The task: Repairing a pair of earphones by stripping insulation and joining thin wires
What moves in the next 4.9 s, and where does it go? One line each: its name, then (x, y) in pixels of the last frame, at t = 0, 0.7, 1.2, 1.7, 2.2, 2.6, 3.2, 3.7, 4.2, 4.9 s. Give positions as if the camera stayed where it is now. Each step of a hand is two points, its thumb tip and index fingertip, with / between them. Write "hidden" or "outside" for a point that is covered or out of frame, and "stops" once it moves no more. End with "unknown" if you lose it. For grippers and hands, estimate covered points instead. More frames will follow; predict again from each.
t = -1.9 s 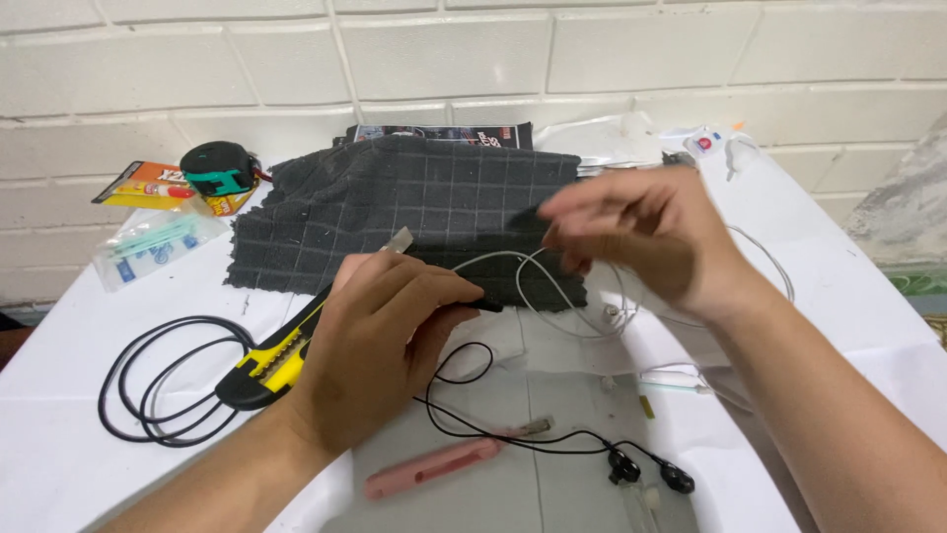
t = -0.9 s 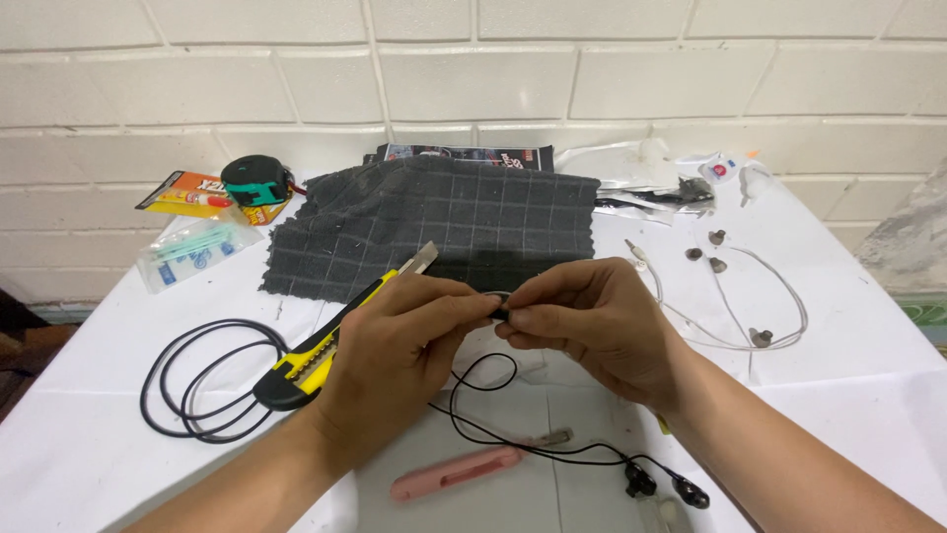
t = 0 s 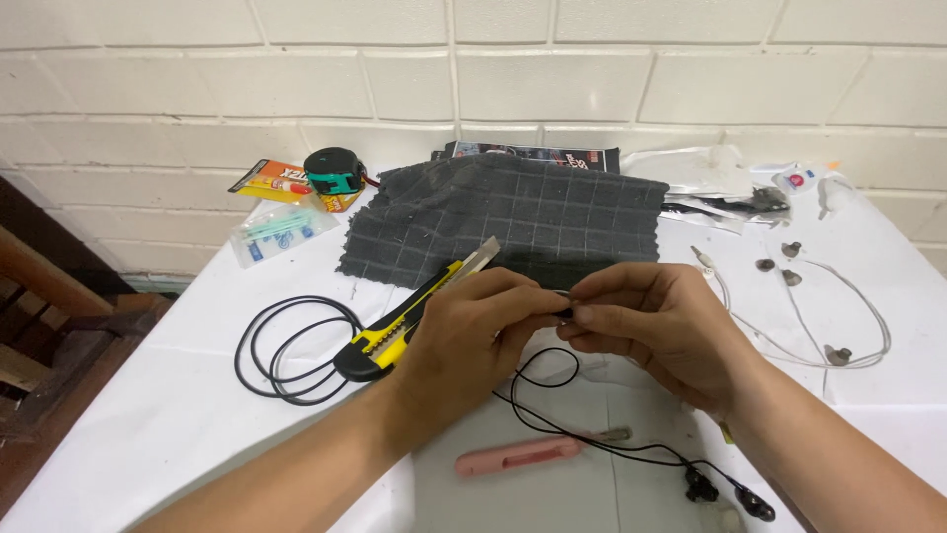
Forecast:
short black heat-shrink tube: (565, 309) (572, 297) (609, 240) (613, 245) (618, 250) (612, 255) (616, 261) (620, 261) (643, 236) (673, 246)
black earphones: (599, 443) (595, 442) (579, 433) (575, 447) (573, 449) stops
left hand: (552, 309)/(563, 301) (562, 290)/(575, 287) (598, 236)/(600, 239) (599, 244)/(591, 261) (633, 256)/(625, 245) (615, 275)/(621, 260) (586, 270)/(622, 253) (611, 278)/(624, 258) (627, 262)/(640, 229) (652, 269)/(635, 230)
right hand: (583, 315)/(572, 296) (581, 295)/(580, 270) (634, 248)/(627, 210) (642, 250)/(638, 211) (627, 256)/(628, 227) (615, 262)/(623, 226) (624, 271)/(623, 230) (631, 267)/(639, 227) (649, 248)/(679, 217) (687, 248)/(720, 214)

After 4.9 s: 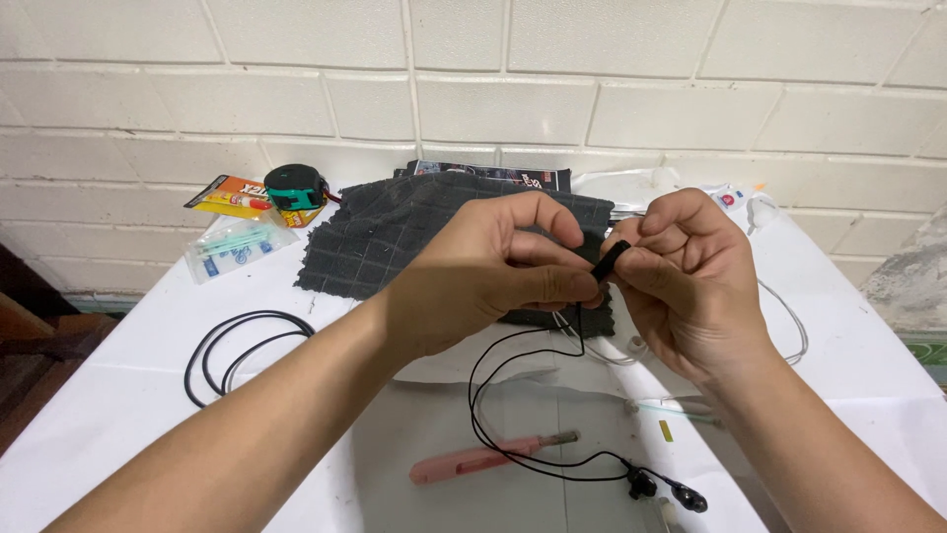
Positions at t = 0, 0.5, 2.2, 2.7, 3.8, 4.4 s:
short black heat-shrink tube: (610, 259) (607, 241) hidden (489, 119) (383, 125) (434, 192)
black earphones: (515, 455) (519, 456) hidden (336, 400) (308, 423) (327, 427)
black cable: (243, 355) (243, 355) (606, 199) (604, 180) (508, 336) (610, 329)
right hand: (624, 261)/(651, 230) (626, 246)/(655, 216) (637, 122)/(640, 136) (659, 183)/(659, 183) (471, 299)/(462, 298) (588, 240)/(568, 226)

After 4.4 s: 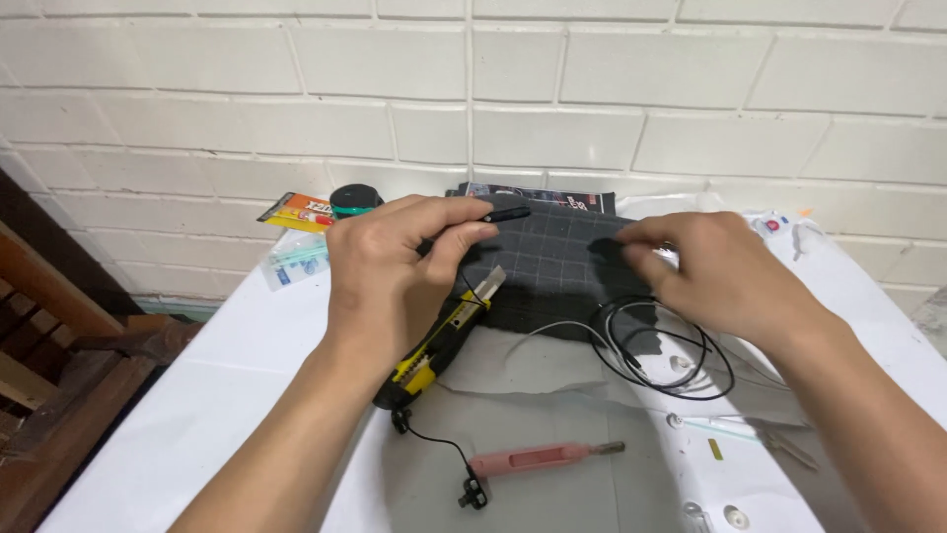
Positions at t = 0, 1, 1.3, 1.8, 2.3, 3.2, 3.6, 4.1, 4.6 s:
short black heat-shrink tube: (507, 215) (532, 252) (533, 253) (533, 251) (537, 251) (531, 235) (526, 235) (533, 245) (576, 262)
black earphones: (407, 425) (411, 423) (413, 426) (415, 430) (412, 429) (401, 432) (398, 433) (400, 435) (414, 446)
black cable: (661, 348) (662, 376) (676, 401) (671, 376) (727, 236) (661, 125) (699, 259) (818, 276) (796, 289)
white earphone cable: (644, 352) (677, 386) (681, 406) (681, 377) stops
left hand: (476, 220)/(490, 216) (508, 250)/(510, 246) (508, 250)/(511, 247) (506, 250)/(511, 247) (508, 248)/(515, 247) (502, 238)/(505, 231) (495, 237)/(500, 233) (504, 225)/(493, 229) (553, 272)/(553, 253)
right hand: (642, 261)/(620, 247) (662, 331)/(661, 337) (648, 354)/(621, 332) (656, 276)/(646, 264) (809, 166)/(816, 176) (752, 168)/(678, 152) (731, 247)/(721, 226) (640, 305)/(635, 294) (635, 304)/(627, 274)

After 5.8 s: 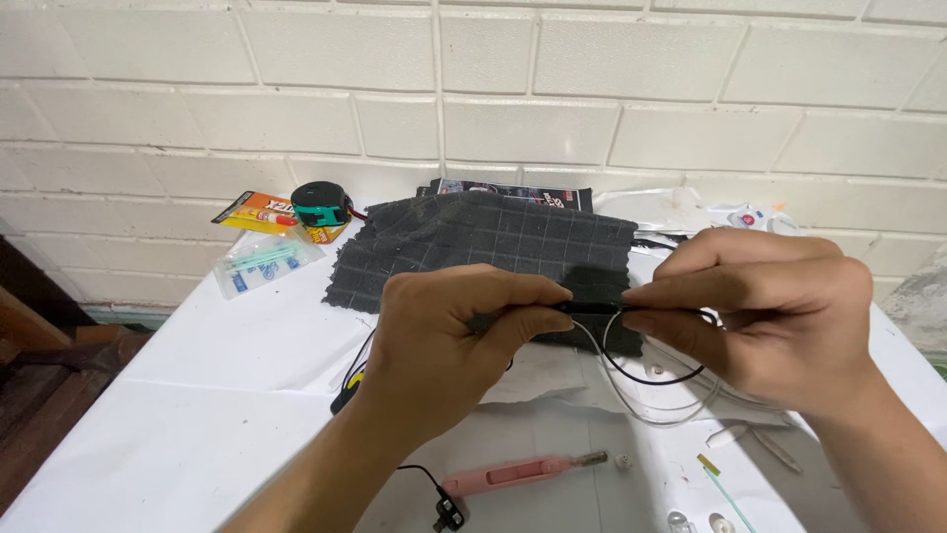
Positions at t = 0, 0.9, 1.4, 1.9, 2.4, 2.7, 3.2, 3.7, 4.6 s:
short black heat-shrink tube: (595, 308) (580, 313) (575, 322) (578, 309) (567, 325) (573, 321) (585, 317) (583, 326) (603, 342)
black earphones: (414, 468) (418, 469) (417, 470) (418, 469) (416, 469) (418, 470) (434, 490) stops
black cable: (658, 378) (646, 388) (642, 391) (648, 403) (638, 403) (634, 401) (641, 404) (638, 407) (626, 403)
left hand: (561, 315)/(566, 300) (555, 319)/(556, 303) (558, 331)/(562, 320) (558, 327)/(559, 311) (557, 337)/(556, 333) (560, 335)/(567, 327) (565, 325)/(561, 320) (574, 330)/(565, 326) (585, 338)/(599, 330)
right hand: (627, 320)/(642, 302) (610, 328)/(617, 303) (613, 329)/(611, 310) (606, 324)/(620, 306) (629, 317)/(589, 321) (623, 313)/(597, 311) (616, 314)/(617, 308) (618, 330)/(616, 318) (622, 336)/(619, 331)

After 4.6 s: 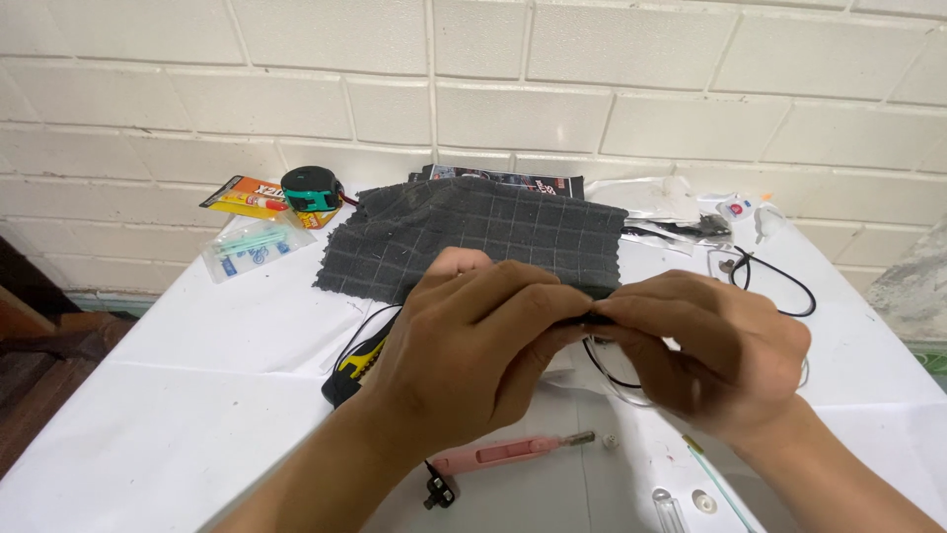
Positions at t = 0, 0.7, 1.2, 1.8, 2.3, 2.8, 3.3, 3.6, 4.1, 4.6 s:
short black heat-shrink tube: (592, 318) (589, 299) (576, 294) (580, 298) (608, 301) (593, 293) (590, 292) stops
black earphones: (429, 466) (441, 468) (438, 464) (438, 465) (439, 466) (442, 466) (444, 471) (445, 475) (363, 412) (362, 412)
black cable: (614, 379) (635, 377) (632, 369) (645, 377) (640, 382) (642, 382) (635, 380) (638, 381) (642, 382) (692, 337)
left hand: (574, 314)/(588, 306) (567, 294)/(576, 291) (557, 291)/(563, 284) (562, 295)/(571, 290) (568, 305)/(600, 294) (560, 296)/(573, 279) stops
right hand: (611, 314)/(608, 309) (618, 302)/(636, 287) (626, 298)/(649, 286) (636, 243)/(642, 220) (604, 315)/(608, 298) (605, 308)/(599, 291) (613, 306)/(596, 284) (612, 299)/(593, 276) (617, 295)/(600, 274) (755, 364)/(752, 362)

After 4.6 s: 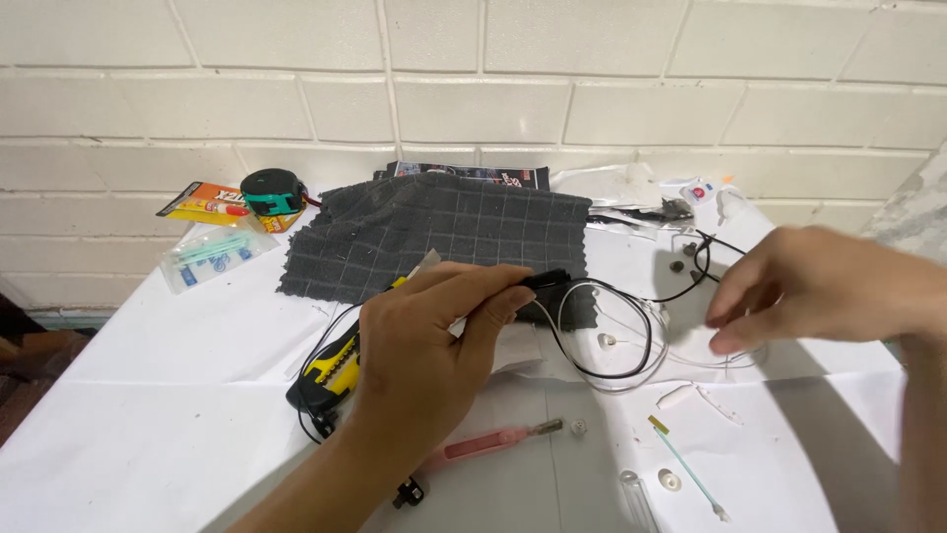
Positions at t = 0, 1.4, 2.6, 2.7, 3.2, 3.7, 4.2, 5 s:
short black heat-shrink tube: (546, 280) (520, 262) (486, 247) (493, 247) (496, 250) (505, 242) stops
black earphones: (317, 422) (298, 420) (386, 442) (389, 438) (390, 448) (389, 440) stops
black cable: (644, 326) (623, 313) (655, 301) (656, 300) (642, 306) (630, 304) (616, 302) (617, 304)
white earphone cable: (651, 348) (734, 36) (634, 311) (634, 315) (615, 286) (625, 293) (615, 296) (615, 300)
left hand: (520, 290)/(527, 274) (493, 275)/(501, 256) (459, 255)/(467, 240) (466, 258)/(473, 242) (468, 259)/(478, 243) (471, 254)/(483, 236) stops
right hand: (717, 347)/(714, 344) (826, 24)/outside (627, 241)/(602, 232) (629, 292)/(603, 277) (596, 232)/(576, 210) (541, 255)/(533, 231) (533, 255)/(546, 227) (526, 252)/(533, 245)

